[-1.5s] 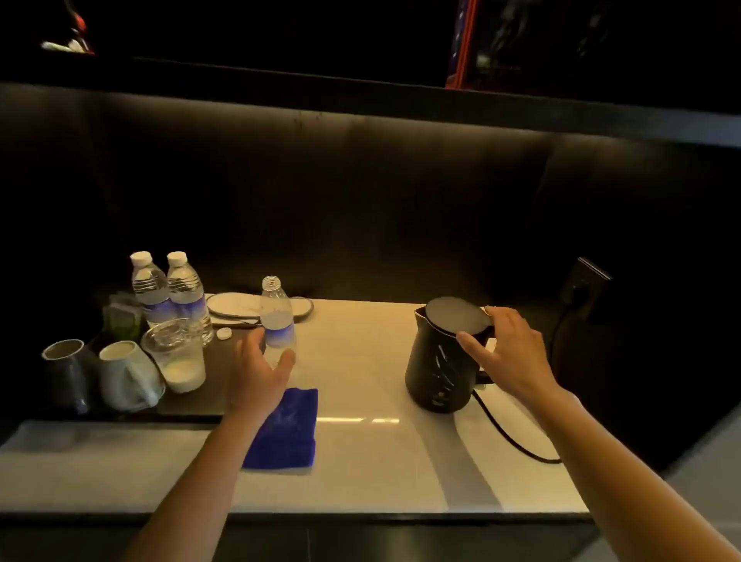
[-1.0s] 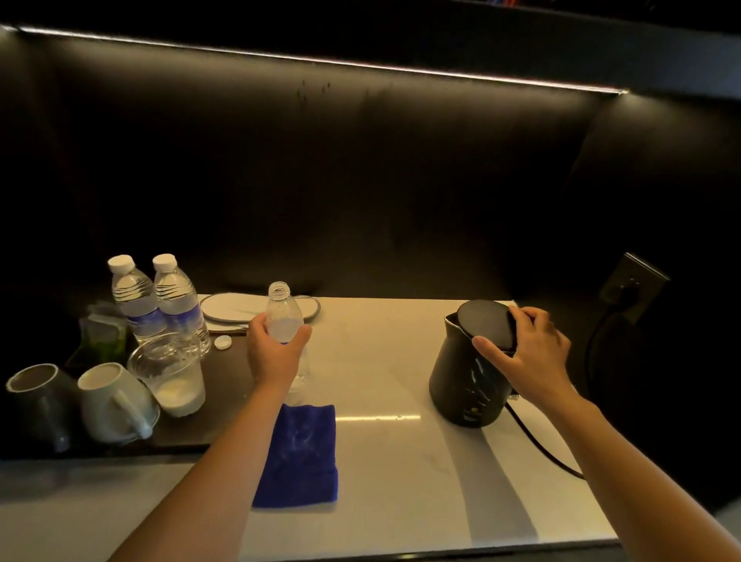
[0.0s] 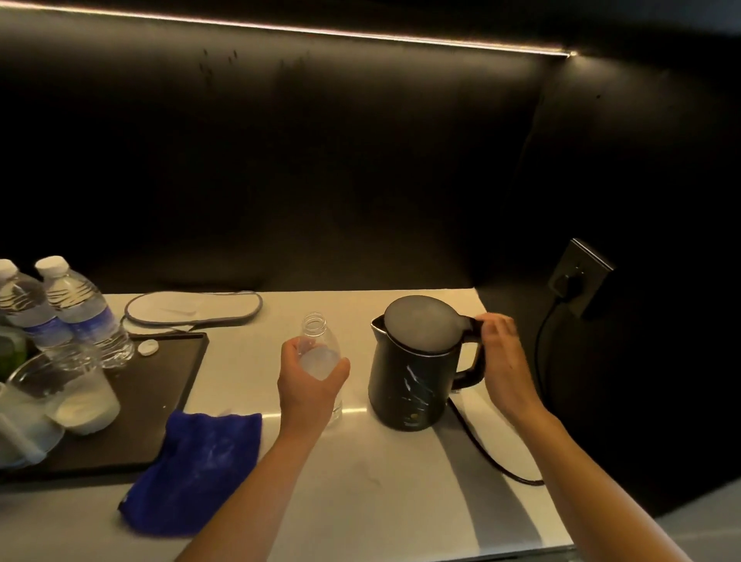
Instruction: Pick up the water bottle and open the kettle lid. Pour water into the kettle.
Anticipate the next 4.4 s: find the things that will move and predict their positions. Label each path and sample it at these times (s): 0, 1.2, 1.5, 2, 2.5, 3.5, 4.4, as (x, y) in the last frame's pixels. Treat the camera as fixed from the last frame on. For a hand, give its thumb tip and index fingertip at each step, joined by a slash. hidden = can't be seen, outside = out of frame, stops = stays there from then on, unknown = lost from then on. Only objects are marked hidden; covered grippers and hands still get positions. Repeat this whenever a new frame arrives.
uncapped clear water bottle with blue label: (320, 366) (322, 368) (326, 359) (341, 321) (330, 308) (348, 296) (360, 294)
black electric kettle with hinged lid: (417, 364) (423, 361) (424, 362) (431, 361) (428, 361) (433, 360) (434, 359)
left hand: (347, 358)/(308, 335) (350, 362)/(304, 347) (352, 352)/(306, 334) (368, 318)/(346, 272) (364, 328)/(371, 279) (379, 320)/(384, 282) (389, 321)/(395, 286)
right hand: (486, 323)/(468, 328) (467, 323)/(459, 308) (453, 322)/(455, 285) (497, 305)/(467, 284) (487, 300)/(461, 289) (490, 302)/(473, 281) (489, 303)/(477, 281)

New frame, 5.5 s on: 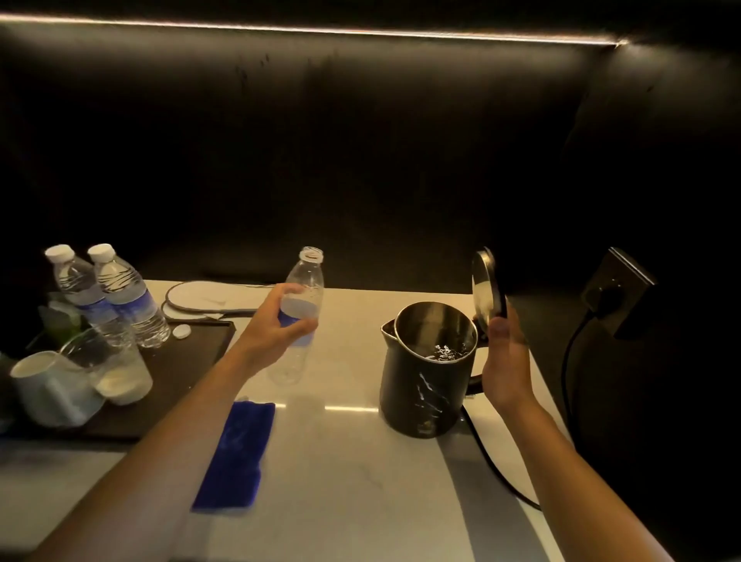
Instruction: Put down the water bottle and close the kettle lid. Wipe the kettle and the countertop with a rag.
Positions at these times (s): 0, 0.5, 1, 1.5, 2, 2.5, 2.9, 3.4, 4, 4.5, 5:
uncapped clear water bottle with blue label: (298, 314) (283, 333) stops
blue rag: (232, 457) (232, 457) (232, 457) (232, 457) (232, 457) (232, 457) (209, 456) (287, 446) (403, 389) (414, 371) (396, 366)
left hand: (319, 322)/(306, 290) (305, 334)/(276, 306) (295, 346)/(249, 331) (410, 357)/(402, 328) (409, 355)/(402, 330) (293, 398)/(278, 373) (262, 435)/(252, 398) (278, 417)/(285, 405) (391, 377)/(380, 350) (401, 357)/(383, 327) (389, 342)/(388, 320)
right hand: (490, 309)/(481, 292) (490, 308)/(484, 295) (491, 308)/(484, 292) (490, 296)/(475, 277) (425, 345)/(442, 297) (446, 332)/(447, 298) (443, 334)/(446, 299) (446, 337)/(453, 300) stops

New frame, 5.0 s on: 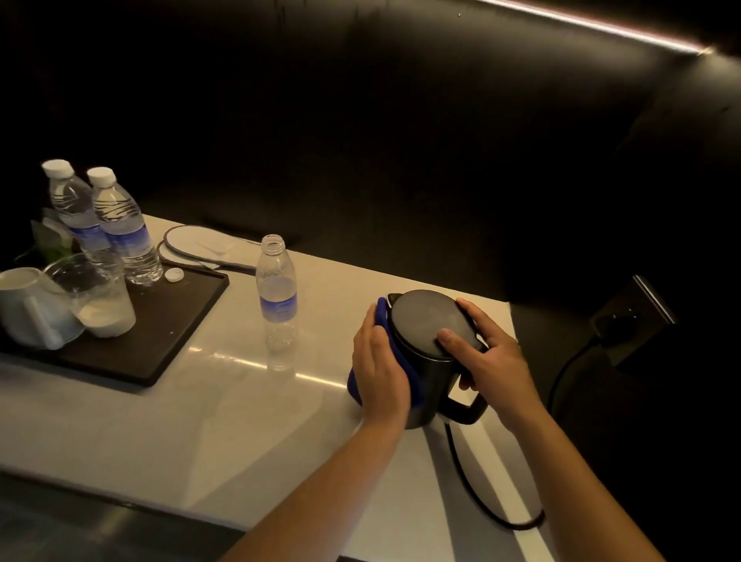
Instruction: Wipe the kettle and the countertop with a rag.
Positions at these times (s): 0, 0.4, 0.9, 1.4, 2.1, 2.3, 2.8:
black electric kettle with hinged lid: (424, 359) (419, 359) (411, 359) (413, 363) (408, 364) stops
blue rag: (383, 357) (377, 356) (367, 342) (372, 361) (217, 403) (181, 395) (186, 378)
left hand: (381, 327)/(385, 305) (373, 332)/(393, 335) (410, 307)/(416, 328) (374, 333)/(394, 344) (262, 368)/(257, 395) (228, 380)/(230, 377) (238, 369)/(238, 335)
right hand: (442, 331)/(458, 299) (443, 329)/(449, 295) (442, 329)/(449, 295) (442, 330)/(452, 297) (447, 331)/(457, 301) (452, 330)/(461, 304) (470, 334)/(472, 317)

